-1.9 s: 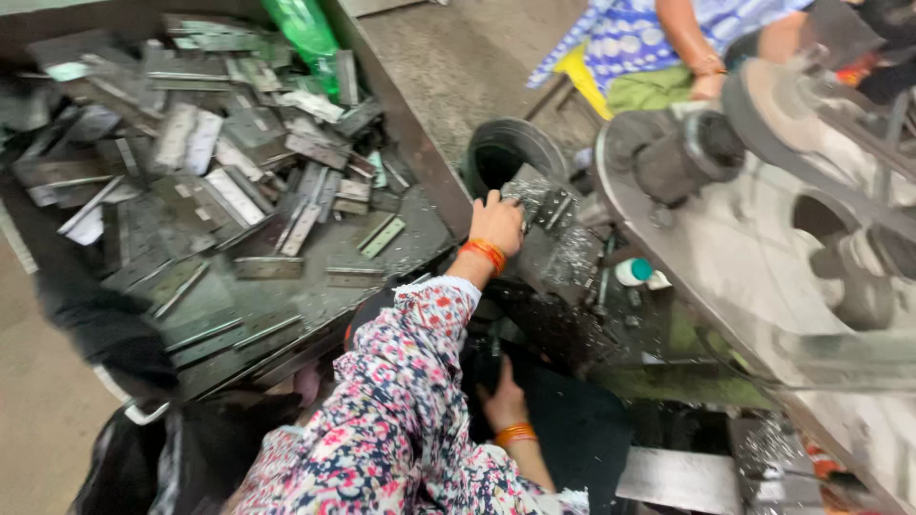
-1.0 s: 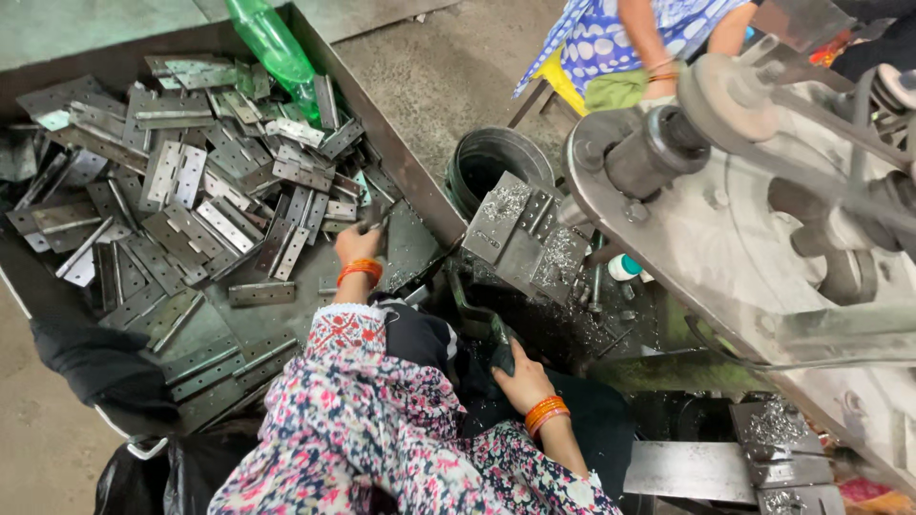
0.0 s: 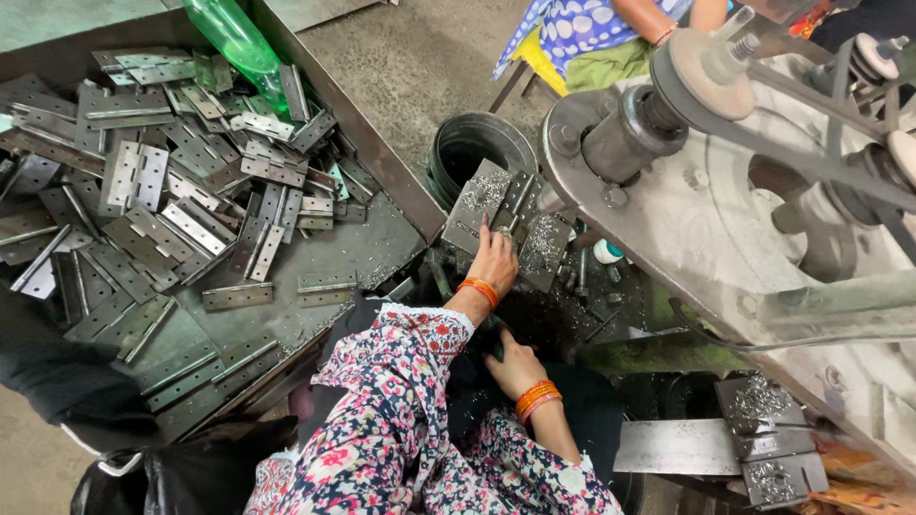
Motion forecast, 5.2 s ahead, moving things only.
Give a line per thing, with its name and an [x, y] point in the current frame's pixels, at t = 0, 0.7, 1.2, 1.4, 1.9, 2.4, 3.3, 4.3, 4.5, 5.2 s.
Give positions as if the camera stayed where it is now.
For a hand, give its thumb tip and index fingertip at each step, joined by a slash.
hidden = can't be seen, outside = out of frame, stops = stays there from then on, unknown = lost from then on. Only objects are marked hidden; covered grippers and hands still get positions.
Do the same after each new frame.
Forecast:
steel butt hinge: [518, 197] [522, 194] [531, 186] [533, 182] [530, 182] hidden hidden hidden hidden hidden
steel butt hinge: [504, 237] [507, 232] [511, 225] [514, 219] [514, 219] [517, 210] [510, 239] [515, 255] [507, 240] [509, 230]
left hand: [508, 263]/[500, 256] [511, 258]/[505, 250] [504, 251]/[502, 245] [505, 247]/[502, 243] [504, 244]/[502, 238] [505, 244]/[502, 237] [490, 278]/[488, 271] [491, 242]/[495, 223] [496, 259]/[497, 248] [502, 258]/[500, 252]
right hand: [487, 358]/[503, 325] [482, 374]/[500, 335] [482, 371]/[504, 333] [481, 375]/[502, 339] [488, 376]/[506, 343] [476, 378]/[497, 342] [487, 357]/[505, 324] [531, 285]/[534, 260] [514, 287]/[511, 251] [478, 381]/[501, 338]

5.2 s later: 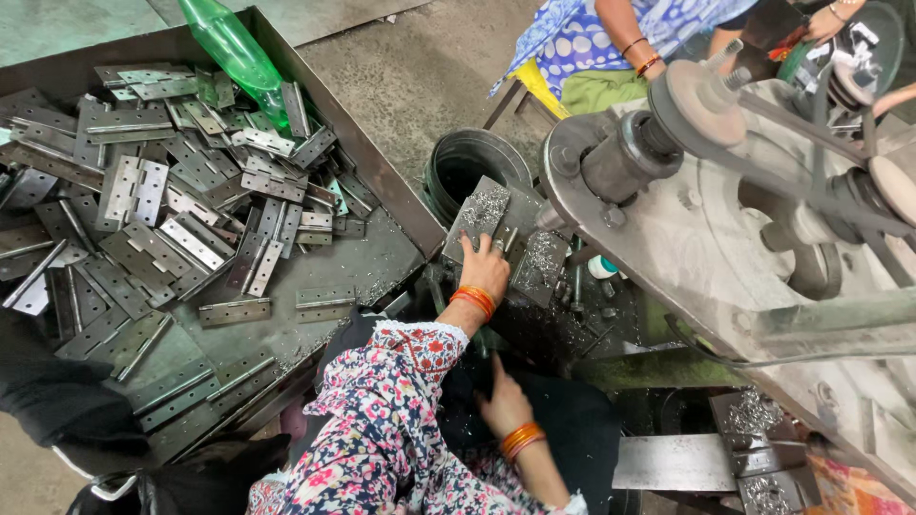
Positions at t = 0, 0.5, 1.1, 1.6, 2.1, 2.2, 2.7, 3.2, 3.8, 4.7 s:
bent metal lever with dark grip: [485, 343] [493, 341] [494, 340] [482, 354] [475, 361] [476, 353] [471, 362] [474, 364] [479, 327] [479, 330]
steel butt hinge: [507, 246] [507, 249] [509, 249] [513, 243] [512, 239] [510, 234] [513, 228] [519, 219] stops
left hand: [499, 273]/[496, 267] [504, 278]/[499, 273] [506, 284]/[500, 279] [508, 273]/[503, 271] [504, 266]/[500, 265] [501, 263]/[498, 260] [502, 260]/[498, 257] [507, 255]/[503, 248] [349, 281]/[352, 259] [330, 305]/[318, 260]
right hand: [476, 396]/[498, 352] [487, 386]/[504, 346] [490, 379]/[506, 344] [471, 396]/[495, 358] [461, 398]/[482, 364] [469, 399]/[491, 362] [459, 402]/[481, 370] [464, 402]/[485, 367] [487, 366]/[500, 335] [479, 372]/[496, 338]

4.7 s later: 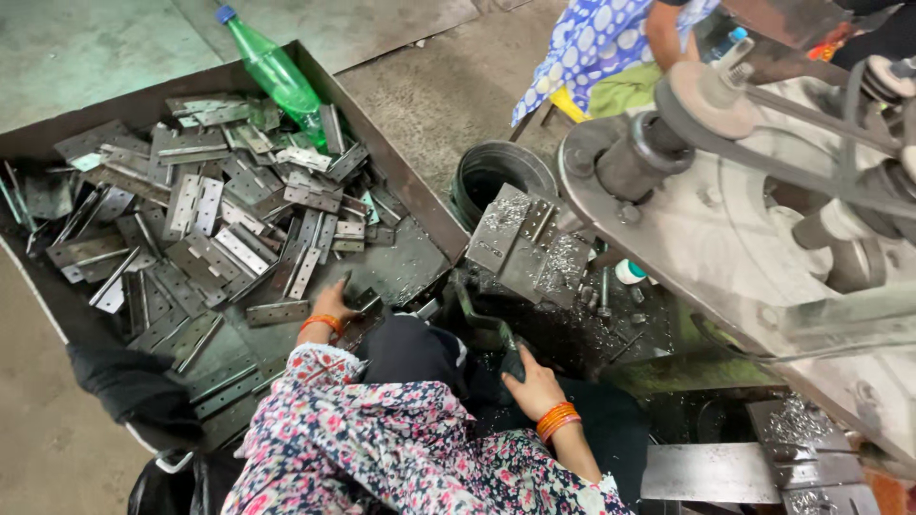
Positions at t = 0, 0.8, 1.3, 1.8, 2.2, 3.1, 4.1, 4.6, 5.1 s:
bent metal lever with dark grip: [504, 333] [517, 335] [516, 338] [505, 355] [507, 353] [507, 353] [497, 368] [517, 340] [511, 338]
steel butt hinge: [540, 223] [540, 223] [543, 216] [546, 210] [547, 205] [549, 204] hidden hidden hidden
steel butt hinge: [361, 302] [543, 264] [527, 255] [526, 248] [527, 240] [525, 240] [531, 223] [523, 246] [513, 266]
left hand: [363, 314]/[352, 272] [518, 278]/[512, 271] [523, 273]/[519, 270] [517, 274]/[517, 267] [523, 265]/[521, 262] [521, 266]/[519, 264] [528, 254]/[528, 247] [521, 280]/[518, 273] [516, 296]/[514, 285]
right hand: [504, 375]/[521, 342] [508, 375]/[526, 341] [512, 373]/[528, 340] [495, 400]/[518, 360] [500, 394]/[519, 356] [504, 397]/[523, 360] [487, 406]/[511, 376] [513, 374]/[529, 340] [509, 372]/[525, 335]

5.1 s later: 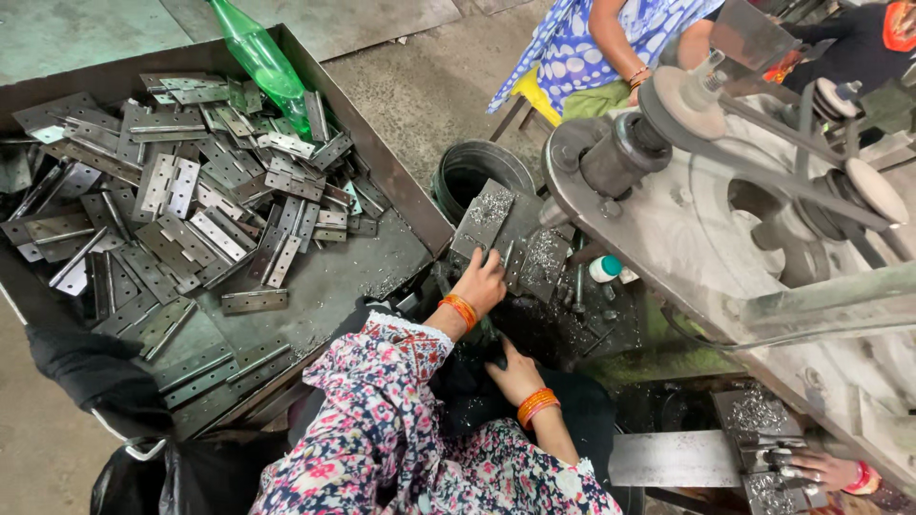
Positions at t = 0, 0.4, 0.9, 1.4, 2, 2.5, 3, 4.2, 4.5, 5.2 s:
bent metal lever with dark grip: [490, 332] [490, 332] [491, 331] [492, 331] [479, 349] [476, 348] [476, 354] [480, 353] [477, 358] [489, 325]
steel butt hinge: [505, 257] [509, 253] [507, 264] [506, 248] [508, 246] [508, 235] [513, 234] [519, 224] [524, 219] [527, 218]
left hand: [497, 290]/[495, 280] [501, 258]/[506, 250] [488, 262]/[493, 244] [497, 273]/[494, 271] [499, 268]/[496, 266] [501, 265]/[497, 263] [503, 264]/[499, 262] [505, 256]/[503, 250] [508, 250]/[507, 241] [279, 346]/[276, 320]
right hand: [487, 365]/[503, 329] [536, 303]/[559, 285] [511, 299]/[513, 280] [490, 365]/[509, 334] [470, 392]/[492, 352] [471, 392]/[491, 356] [466, 394]/[487, 361] [474, 388]/[494, 355] [469, 394]/[491, 364] [491, 362]/[507, 333]

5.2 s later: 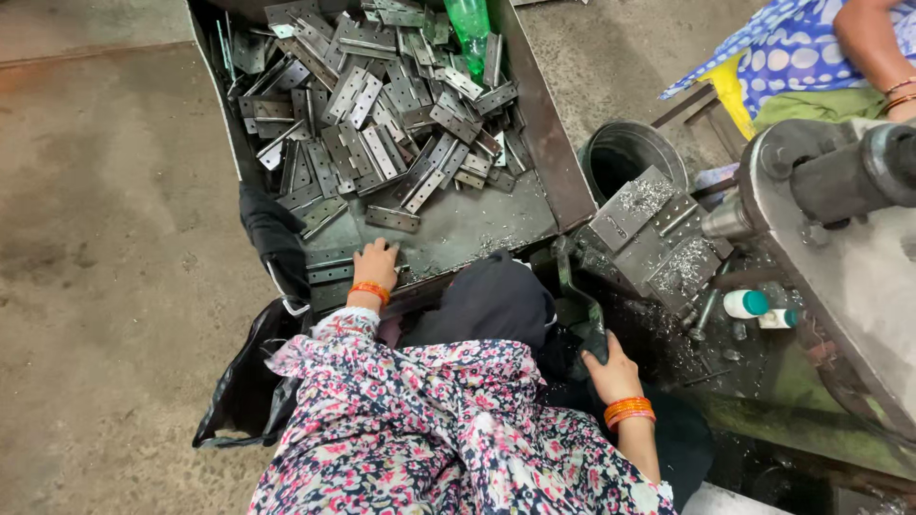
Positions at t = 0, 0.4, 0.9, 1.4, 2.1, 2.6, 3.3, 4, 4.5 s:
bent metal lever with dark grip: [593, 315] [593, 313] [600, 319] [596, 326] [595, 326] [579, 335] [590, 331] [592, 327] [597, 321]
steel butt hinge: [676, 219] [676, 219] [676, 219] [673, 210] [681, 200] [689, 196] hidden hidden hidden
steel butt hinge: [384, 269] [448, 203] [648, 235] [649, 242] [652, 231] [657, 227] [666, 221] [662, 224] [644, 246]
left hand: [392, 269]/[396, 245] [441, 228]/[450, 206] [628, 232]/[645, 215] [626, 259]/[623, 255] [628, 255]/[624, 254] [633, 253]/[631, 248] [637, 249]/[635, 241] [632, 259]/[628, 254] [616, 277]/[616, 267]
right hand: [584, 352]/[609, 329] [584, 353]/[608, 327] [580, 352]/[610, 328] [576, 360]/[604, 333] [578, 363]/[606, 339] [554, 375]/[589, 345] [571, 371]/[598, 343] [579, 359]/[602, 337] [581, 351]/[608, 327]

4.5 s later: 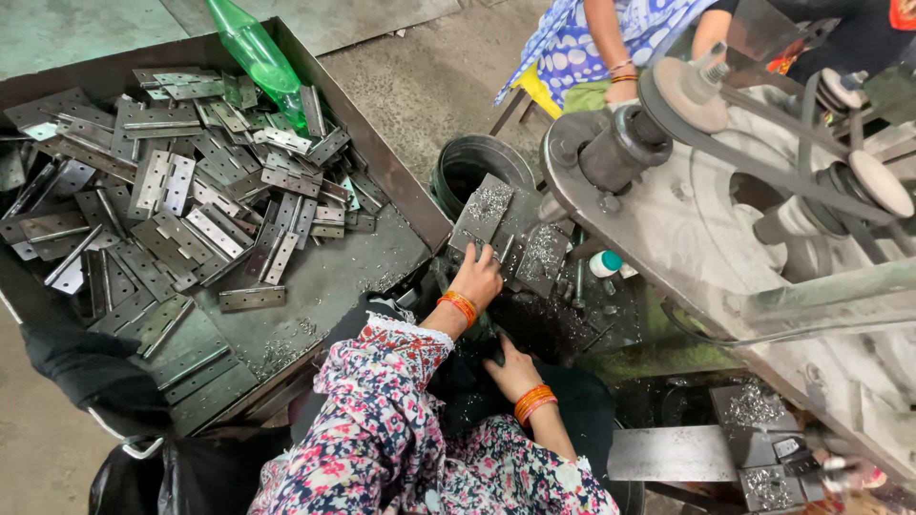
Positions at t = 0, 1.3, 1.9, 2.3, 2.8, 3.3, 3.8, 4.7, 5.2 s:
bent metal lever with dark grip: [491, 328] [492, 328] [481, 346] [472, 351] [475, 351] [490, 339] [490, 337] [488, 321] [483, 322]
steel butt hinge: [505, 252] [506, 240] [508, 238] [510, 230] [517, 220] stops
steel butt hinge: [195, 372] [195, 372] [195, 372] [195, 372] [195, 372] [195, 372] [195, 372] [222, 311] [473, 224]
left hand: [494, 283]/[491, 274] [499, 271]/[495, 267] [500, 269]/[496, 265] [499, 259]/[497, 255] [506, 247]/[504, 245] [509, 251]/[505, 246] [479, 243]/[479, 232] [265, 339]/[245, 310] [465, 237]/[469, 205]
right hand: [485, 361]/[502, 330] [495, 357]/[512, 328] [473, 387]/[494, 350] [461, 389]/[482, 357] [470, 390]/[491, 358] [484, 378]/[502, 345] [484, 378]/[501, 344] [490, 358]/[505, 329] [484, 364]/[501, 333]

